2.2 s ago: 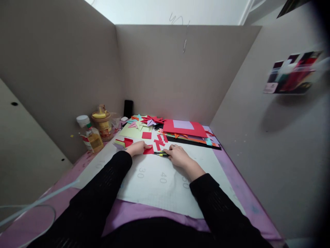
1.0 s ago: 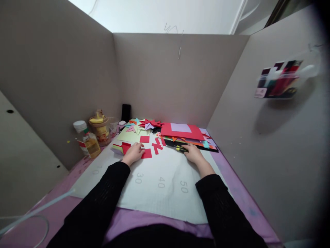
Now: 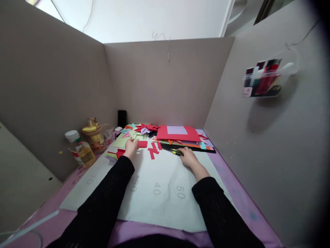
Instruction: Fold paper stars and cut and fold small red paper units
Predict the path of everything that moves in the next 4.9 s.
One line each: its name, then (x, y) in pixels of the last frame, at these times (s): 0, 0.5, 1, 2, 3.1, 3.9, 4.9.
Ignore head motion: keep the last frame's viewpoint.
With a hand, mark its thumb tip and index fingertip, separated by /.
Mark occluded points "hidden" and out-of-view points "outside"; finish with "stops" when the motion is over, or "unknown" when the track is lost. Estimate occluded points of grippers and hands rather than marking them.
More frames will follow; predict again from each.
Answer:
small red paper square: (141, 155) (140, 144) stops
folded red and green paper strip: (120, 153) (121, 154) (132, 156) (156, 162) (160, 162) (160, 160) (155, 164)
folded pale green paper: (112, 155) (113, 155) hidden hidden (152, 164) (117, 145) (116, 154)
right hand: (182, 156)/(178, 150) (180, 155)/(178, 150) (169, 152)/(167, 150) (156, 160)/(157, 156) (157, 161)/(156, 156) (156, 158)/(158, 156) (152, 162)/(153, 157)

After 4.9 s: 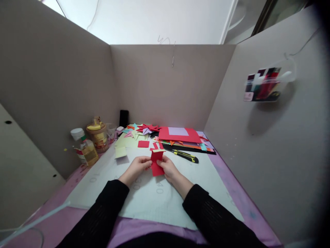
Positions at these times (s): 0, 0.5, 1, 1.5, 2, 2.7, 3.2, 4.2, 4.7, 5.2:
folded red and green paper strip: (157, 163) (158, 165) (155, 156) (156, 162) (157, 161) (153, 156) (152, 152) (155, 157) (156, 162) (157, 162)
left hand: (153, 163)/(155, 161) (150, 161)/(151, 160) (153, 159)/(152, 162) (154, 164)/(156, 166) (156, 165)/(153, 171) (153, 162)/(150, 166) (154, 154)/(153, 155) (155, 157)/(154, 160) (154, 158)/(154, 158) (154, 158)/(154, 158)
right hand: (156, 161)/(156, 157) (160, 161)/(159, 159) (157, 161)/(159, 162) (156, 158)/(155, 160) (157, 158)/(157, 157) (156, 158)/(157, 160) (156, 159)/(156, 149) (156, 158)/(157, 157) (159, 159)/(159, 156) (160, 159)/(159, 156)

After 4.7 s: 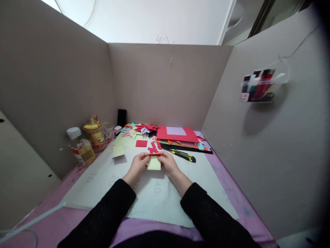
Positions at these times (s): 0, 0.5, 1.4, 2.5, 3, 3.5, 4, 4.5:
folded red and green paper strip: (154, 161) (155, 161) (158, 162) (155, 163) (155, 164) (154, 163) (154, 165) (140, 155)
left hand: (152, 157)/(152, 157) (152, 157)/(152, 157) (154, 159)/(156, 157) (153, 158)/(153, 156) (151, 159)/(152, 158) (154, 157)/(153, 161) (153, 159)/(154, 161) (140, 149)/(140, 152)
right hand: (157, 159)/(157, 156) (158, 159)/(157, 156) (158, 158)/(157, 156) (158, 159)/(157, 156) (162, 160)/(160, 161) (159, 165)/(153, 165) (157, 160)/(155, 162) (161, 156)/(161, 160)

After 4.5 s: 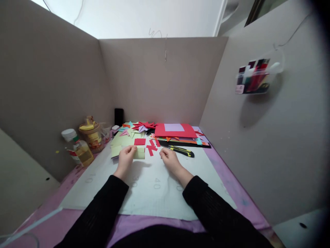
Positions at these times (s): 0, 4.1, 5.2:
folded red and green paper strip: (138, 153) (156, 153) (150, 152)

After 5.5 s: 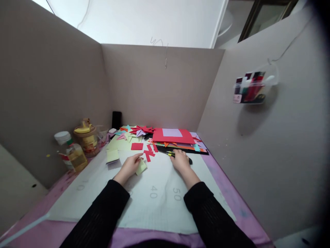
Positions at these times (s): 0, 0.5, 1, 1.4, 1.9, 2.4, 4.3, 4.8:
black and yellow utility knife: (178, 157) (165, 155) (164, 153) (160, 153) (161, 152) (155, 158) (159, 163) (156, 164)
folded red and green paper strip: (141, 167) (140, 162) (135, 157) (134, 155) (129, 155) (128, 157) hidden (137, 164)
left hand: (142, 159)/(144, 154) (138, 160)/(140, 145) (133, 151)/(133, 142) (128, 154)/(133, 145) (129, 148)/(130, 148) (124, 150)/(128, 149) unknown
right hand: (171, 157)/(171, 152) (166, 156)/(163, 150) (165, 155)/(162, 148) (163, 155)/(160, 148) (164, 155)/(162, 147) (158, 160)/(156, 153) (157, 166)/(153, 162) (155, 166)/(151, 163)

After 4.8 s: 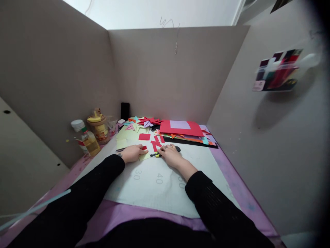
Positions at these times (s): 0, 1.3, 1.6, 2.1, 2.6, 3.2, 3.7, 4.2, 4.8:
black and yellow utility knife: (162, 153) (158, 160) (158, 161) (174, 150) (185, 151) stops
folded red and green paper strip: (144, 152) (144, 152) (143, 153) (145, 153) (143, 152) (148, 150) (123, 140) (138, 145) (147, 157)
small pale green paper square: hidden hidden hidden hidden hidden (150, 155) (155, 150) (149, 143) (143, 135)
left hand: (145, 153)/(148, 154) (148, 152)/(141, 156) (148, 152)/(141, 156) (145, 153)/(143, 154) (140, 150)/(137, 151) (145, 146)/(141, 150) (123, 140)/(123, 142) (133, 143)/(134, 143) (143, 152)/(148, 150)
right hand: (162, 155)/(157, 152) (158, 162)/(155, 159) (158, 163)/(154, 159) (174, 152)/(169, 148) (164, 154)/(160, 148) (153, 153)/(154, 153) (158, 147)/(161, 150) unknown

